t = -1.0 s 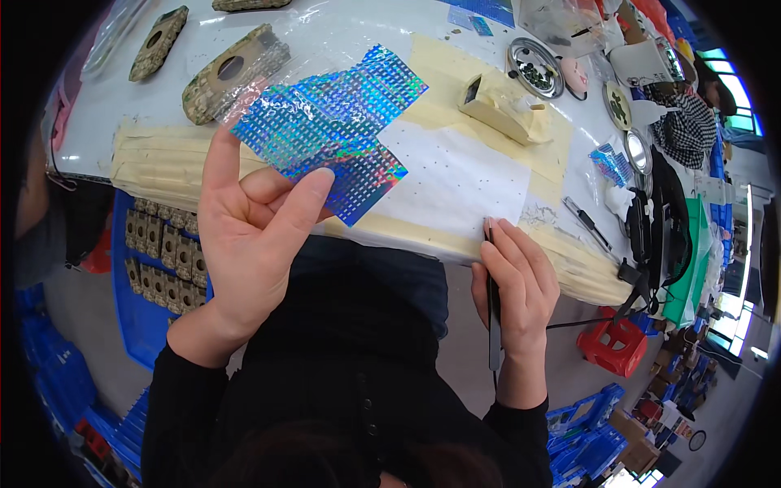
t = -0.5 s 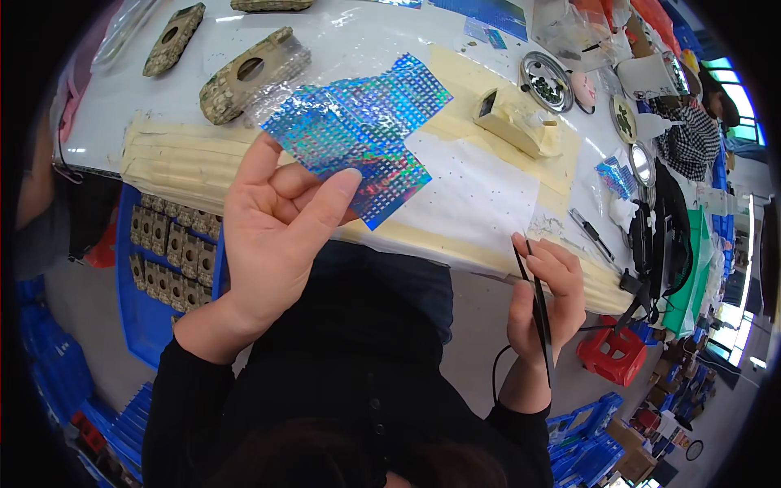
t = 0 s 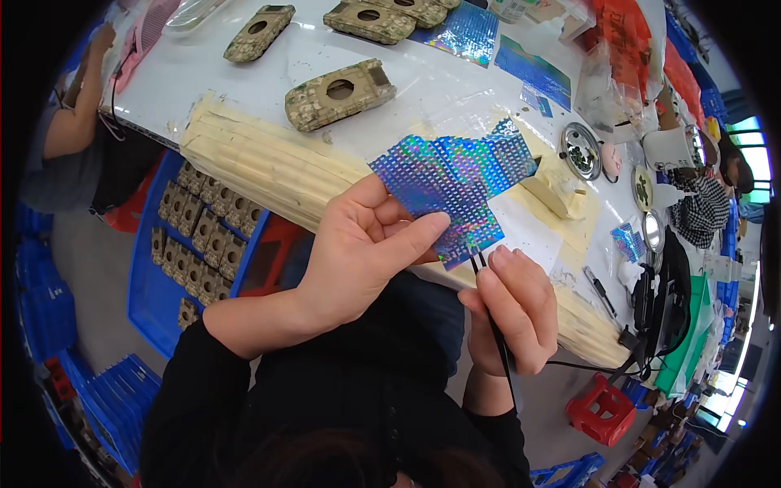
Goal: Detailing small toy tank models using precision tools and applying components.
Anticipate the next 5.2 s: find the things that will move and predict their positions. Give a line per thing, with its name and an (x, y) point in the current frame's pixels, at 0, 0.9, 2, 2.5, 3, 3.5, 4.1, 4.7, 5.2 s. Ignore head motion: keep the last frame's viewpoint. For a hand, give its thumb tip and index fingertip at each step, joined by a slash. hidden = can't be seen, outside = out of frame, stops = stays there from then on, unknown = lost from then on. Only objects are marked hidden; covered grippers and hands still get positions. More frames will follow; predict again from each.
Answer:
left hand: (436, 220)/(440, 183) (445, 234)/(437, 176) (443, 240)/(434, 170) stops
right hand: (455, 291)/(479, 274) (447, 285)/(466, 260) stops

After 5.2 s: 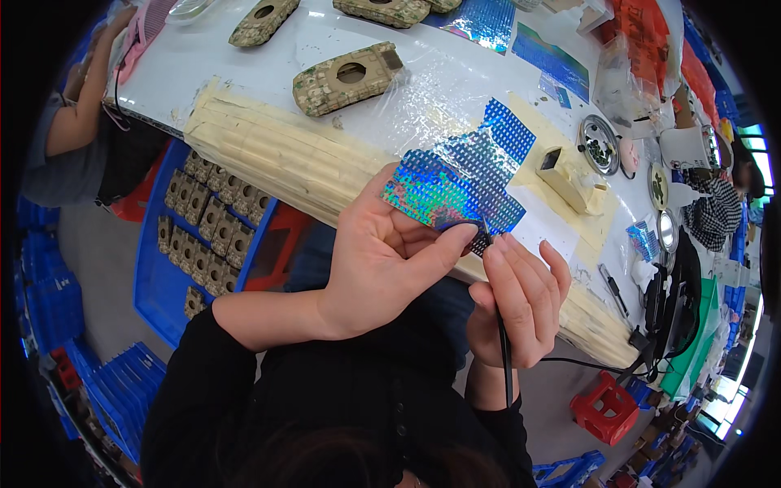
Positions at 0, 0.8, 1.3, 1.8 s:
blue holographic sticker sheet: (466, 177) (442, 158) stops
black tweezers: (502, 323) (555, 320) (540, 331) (539, 332)
left hand: (463, 233)/(456, 180) (437, 207)/(422, 155) (433, 201)/(416, 147) (430, 198)/(424, 143)
right hand: (461, 283)/(485, 253) (531, 285)/(548, 271) (521, 292)/(535, 276) (521, 295)/(539, 282)

